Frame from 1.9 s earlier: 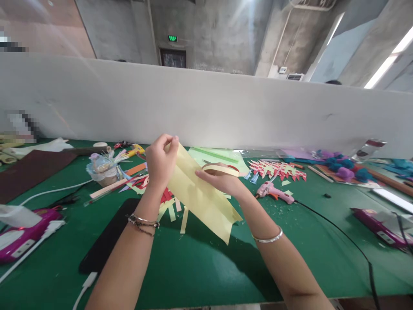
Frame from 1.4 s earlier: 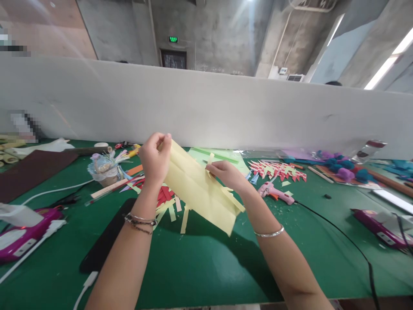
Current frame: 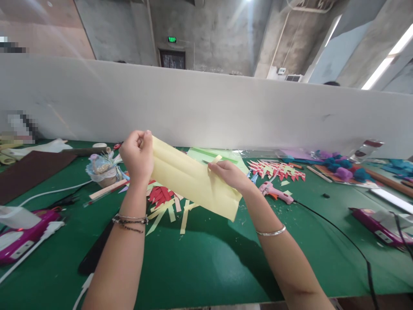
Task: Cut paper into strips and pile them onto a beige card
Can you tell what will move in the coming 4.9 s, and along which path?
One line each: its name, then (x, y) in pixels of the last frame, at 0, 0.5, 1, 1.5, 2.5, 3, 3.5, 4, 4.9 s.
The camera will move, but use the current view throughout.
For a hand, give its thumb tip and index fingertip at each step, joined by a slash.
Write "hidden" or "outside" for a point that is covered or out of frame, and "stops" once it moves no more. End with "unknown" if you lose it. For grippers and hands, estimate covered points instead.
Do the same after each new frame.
yellow paper sheet: (192, 178) (187, 174) (181, 171) (179, 171) (173, 170) (171, 170) (162, 161) (185, 163) (209, 156)
long yellow paper strip: (217, 160) (214, 161) (216, 171) (223, 173) (226, 172) (226, 165) (233, 161) (216, 213) (216, 213)
left hand: (147, 133)/(148, 143) (140, 133)/(143, 142) (124, 132)/(127, 141) (123, 133)/(126, 144) (115, 136)/(118, 144) (110, 137)/(113, 145) (88, 141)/(94, 147) (107, 134)/(115, 143) (125, 137)/(131, 135)
right hand: (209, 164)/(221, 175) (207, 165)/(221, 174) (214, 158)/(222, 172) (219, 163)/(231, 170) (223, 157)/(225, 170) (219, 164)/(229, 179) (227, 168)/(232, 182) (232, 173)/(227, 172) (230, 149)/(231, 148)

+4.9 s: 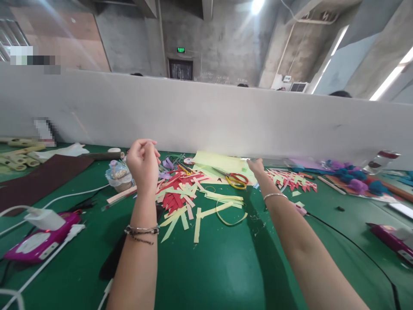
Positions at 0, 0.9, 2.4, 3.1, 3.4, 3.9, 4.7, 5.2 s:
long yellow paper strip: (231, 223) (227, 214) (227, 236) (230, 232) (230, 244) (235, 245) (229, 244) (230, 246)
left hand: (151, 146)/(156, 145) (204, 185)/(207, 187) (228, 236)/(231, 249) (218, 237)/(215, 254) (220, 243)/(217, 261) (221, 240)/(219, 251) (223, 240)/(221, 241) (219, 236)/(219, 244)
right hand: (242, 157)/(242, 156) (230, 212)/(223, 213) (228, 229)/(225, 228) (234, 230)/(228, 223) (222, 247)/(218, 246) (227, 247)/(229, 254) (228, 244)/(231, 254) (227, 247)/(243, 258)

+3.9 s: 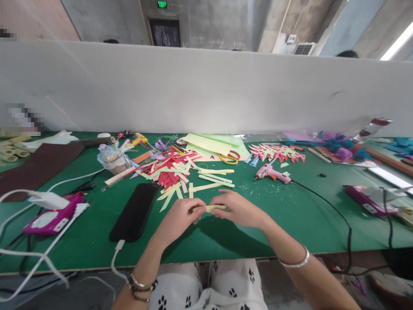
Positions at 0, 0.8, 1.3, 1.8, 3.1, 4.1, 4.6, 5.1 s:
long yellow paper strip: (214, 208) (210, 208) (210, 208) (206, 201) (205, 212) (211, 201) (214, 204) (215, 205)
left hand: (206, 206)/(205, 215) (207, 206)/(207, 208) (204, 203)/(205, 210) (210, 205)/(207, 191) (205, 211)/(202, 213) (189, 203)/(191, 208) (187, 205)/(190, 211) (189, 207)/(191, 213)
right hand: (211, 211)/(214, 217) (214, 210)/(216, 217) (211, 211)/(225, 218) (212, 203)/(222, 214) (214, 212)/(215, 227) (234, 196)/(229, 198) (236, 199)/(237, 205) (239, 201)/(240, 209)

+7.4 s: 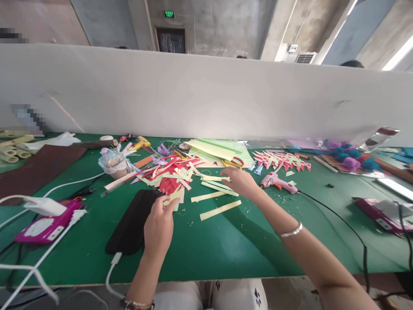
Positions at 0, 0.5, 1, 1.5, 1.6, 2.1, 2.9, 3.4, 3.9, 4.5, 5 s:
yellow paper sheet: (212, 150) (206, 149) (211, 144) (218, 142) stops
beige card: hidden (208, 161) (208, 161) (208, 161) (208, 161) (210, 160) (206, 157) (205, 157) (207, 151) (209, 148) (213, 141)
black smartphone: (131, 221) (131, 221) (131, 221) (131, 221) (131, 221) (131, 221) (131, 221) (131, 219) (126, 221) (118, 222) (120, 220)
light green paper sheet: (230, 153) (230, 153) (219, 154) stops
left hand: (170, 208)/(178, 200) (187, 216)/(189, 199) (188, 218)/(192, 205) (188, 218)/(192, 212) (188, 218)/(192, 212) (188, 218)/(193, 214) (187, 219)/(192, 216) (162, 217)/(154, 202) (138, 221)/(117, 206) (130, 220)/(107, 209) (131, 219)/(107, 208)
right hand: (223, 178)/(221, 176) (215, 159)/(216, 155) (213, 160)/(214, 156) (226, 158)/(225, 154) (228, 158)/(228, 154) (215, 166)/(212, 159) (219, 160)/(219, 159) (219, 161)/(219, 158) (221, 157)/(221, 154) (222, 155)/(223, 153) (232, 149)/(227, 148)

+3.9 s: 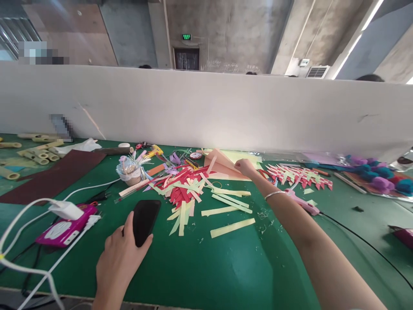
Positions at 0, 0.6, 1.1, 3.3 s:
small bunch of pale yellow-green strips: (232, 200) (232, 200) (232, 200) (224, 191)
beige card: (222, 163) (224, 159) (230, 154) hidden
left hand: (150, 230)/(131, 213) (143, 229)/(122, 215) (143, 228)/(122, 214) unknown
right hand: (233, 168)/(233, 164) (235, 167)/(236, 164) (246, 161)/(241, 160) (233, 197)/(231, 198)

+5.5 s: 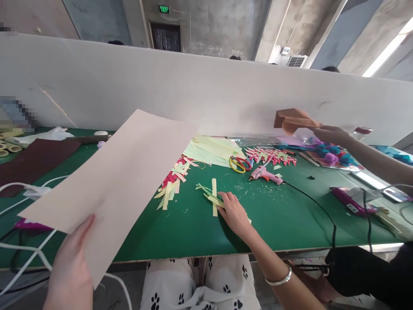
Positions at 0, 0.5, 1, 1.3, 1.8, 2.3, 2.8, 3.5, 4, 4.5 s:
long yellow paper strip: (235, 212) (242, 217) (260, 226) stops
yellow paper strip: (214, 196) (220, 190) (233, 189) stops
small bunch of pale yellow-green strips: (212, 196) (208, 196) (222, 203) stops
beige card: hidden hidden (156, 180) (192, 182) (236, 177) (225, 194) (223, 194) (211, 188) (177, 182) (169, 185)
bunch of red and yellow paper scraps: (174, 177) (174, 177) (174, 177) (174, 177) (166, 171) (164, 167) (166, 164) (155, 143) (165, 132) (172, 171)
right hand: (220, 206)/(217, 195) (213, 209)/(208, 205) (218, 209)/(213, 191) (213, 190)/(207, 189) (246, 185)/(242, 184) (240, 192)/(234, 190) (238, 192)/(233, 189) (227, 188)/(225, 185) (195, 185)/(193, 179) (188, 186)/(184, 179)

